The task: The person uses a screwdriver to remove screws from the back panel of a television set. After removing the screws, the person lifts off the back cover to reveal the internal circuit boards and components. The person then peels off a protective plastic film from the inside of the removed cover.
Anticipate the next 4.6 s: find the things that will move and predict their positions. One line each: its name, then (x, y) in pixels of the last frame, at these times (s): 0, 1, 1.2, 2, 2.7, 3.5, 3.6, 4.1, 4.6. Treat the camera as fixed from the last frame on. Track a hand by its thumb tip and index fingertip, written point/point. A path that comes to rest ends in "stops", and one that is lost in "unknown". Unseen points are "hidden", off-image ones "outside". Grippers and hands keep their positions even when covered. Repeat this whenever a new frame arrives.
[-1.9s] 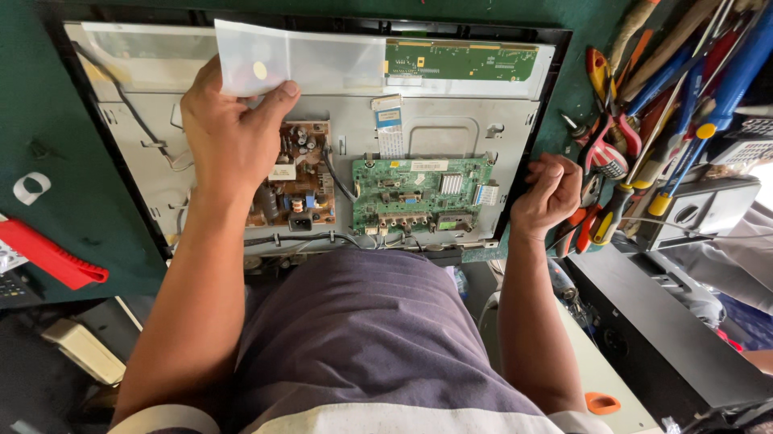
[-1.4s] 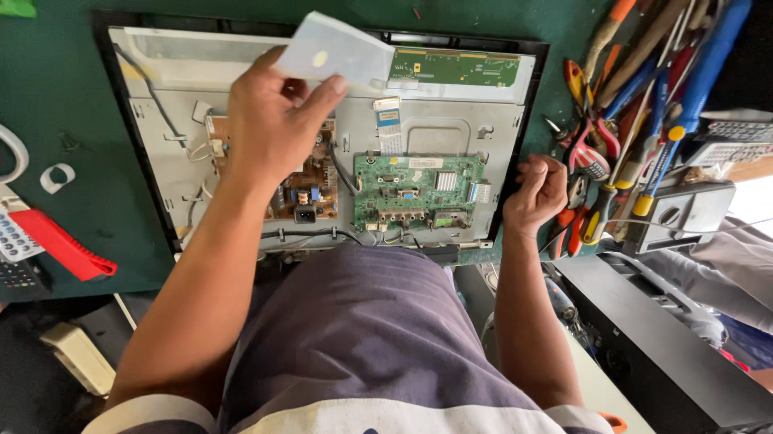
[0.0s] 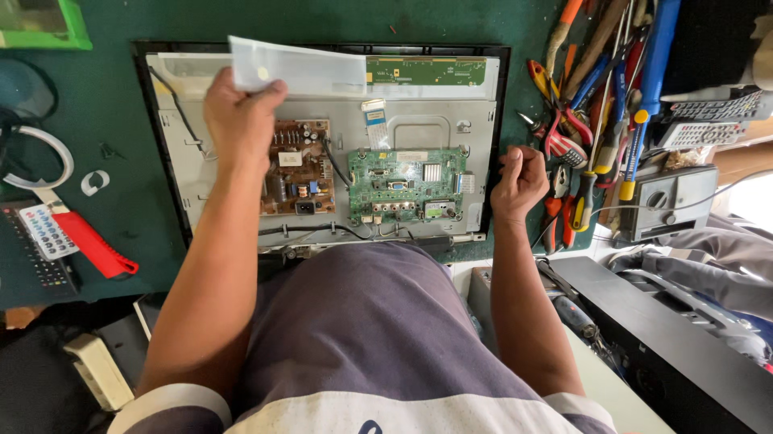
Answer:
white and blue ribbon cable: (377, 124) (377, 124) (377, 124) (385, 117) (389, 117) stops
left hand: (284, 88)/(264, 71) (252, 103)/(271, 64) (274, 92)/(276, 81) (370, 89)/(370, 97) (388, 131)/(372, 99) (378, 114)/(371, 91) (381, 113)/(373, 91) (376, 111)/(375, 88) (379, 119)/(376, 86)
right hand: (519, 150)/(510, 155) (517, 142)/(513, 152) (461, 127)/(469, 130) (395, 97)/(407, 93) (400, 112)/(403, 99) (402, 98)/(406, 93) (400, 95)/(406, 94) (401, 87)/(402, 94) (399, 88)/(403, 100)

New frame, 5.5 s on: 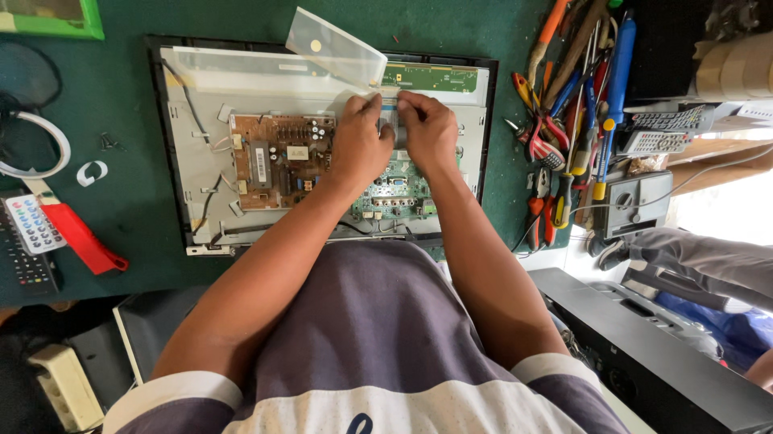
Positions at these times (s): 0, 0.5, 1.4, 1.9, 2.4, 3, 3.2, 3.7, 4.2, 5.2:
translucent plastic film: (336, 49) (336, 49) (336, 49) (336, 49) (336, 49) (336, 49) (336, 49) (336, 49) (361, 30) (371, 56)
white and blue ribbon cable: (390, 116) (389, 118) (390, 120) (390, 118) (390, 118) (391, 119) (390, 120) (391, 118) (392, 119) (402, 131)
left hand: (385, 123)/(379, 94) (380, 124)/(379, 96) (378, 120)/(379, 95) (380, 120)/(379, 98) (381, 120)/(380, 97) (382, 123)/(380, 98) (382, 122)/(380, 97) (380, 104)/(375, 94) (365, 58)/(374, 44) (186, 180)/(186, 188)
right hand: (399, 106)/(398, 96) (406, 114)/(401, 99) (403, 115)/(398, 99) (402, 118)/(401, 100) (402, 119)/(402, 102) (405, 116)/(403, 100) (404, 113)/(401, 99) (401, 107)/(398, 100) (406, 109)/(406, 98) (473, 197)/(484, 186)

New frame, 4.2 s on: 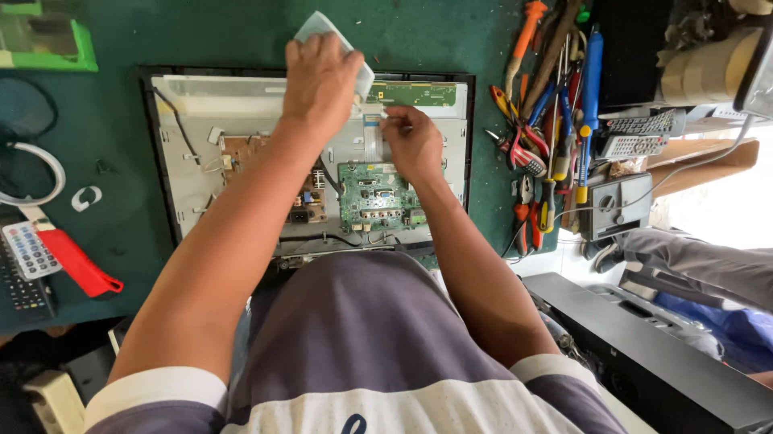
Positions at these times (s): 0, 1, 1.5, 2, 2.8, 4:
open flat-screen television: (312, 165) (318, 168) (329, 180) (336, 175) stops
translucent plastic film: (338, 51) (349, 74) (349, 74) (315, 65) (352, 121) hidden
left hand: (345, 76)/(353, 63) (176, 200)/(177, 208) (226, 230)/(188, 217) (374, 105)/(369, 88) (341, 122)/(357, 107) (337, 128)/(363, 87)
right hand: (388, 123)/(387, 112) (459, 205)/(470, 194) (462, 204)/(477, 186) (441, 189)/(445, 187) (366, 130)/(395, 127) (373, 126)/(391, 123)

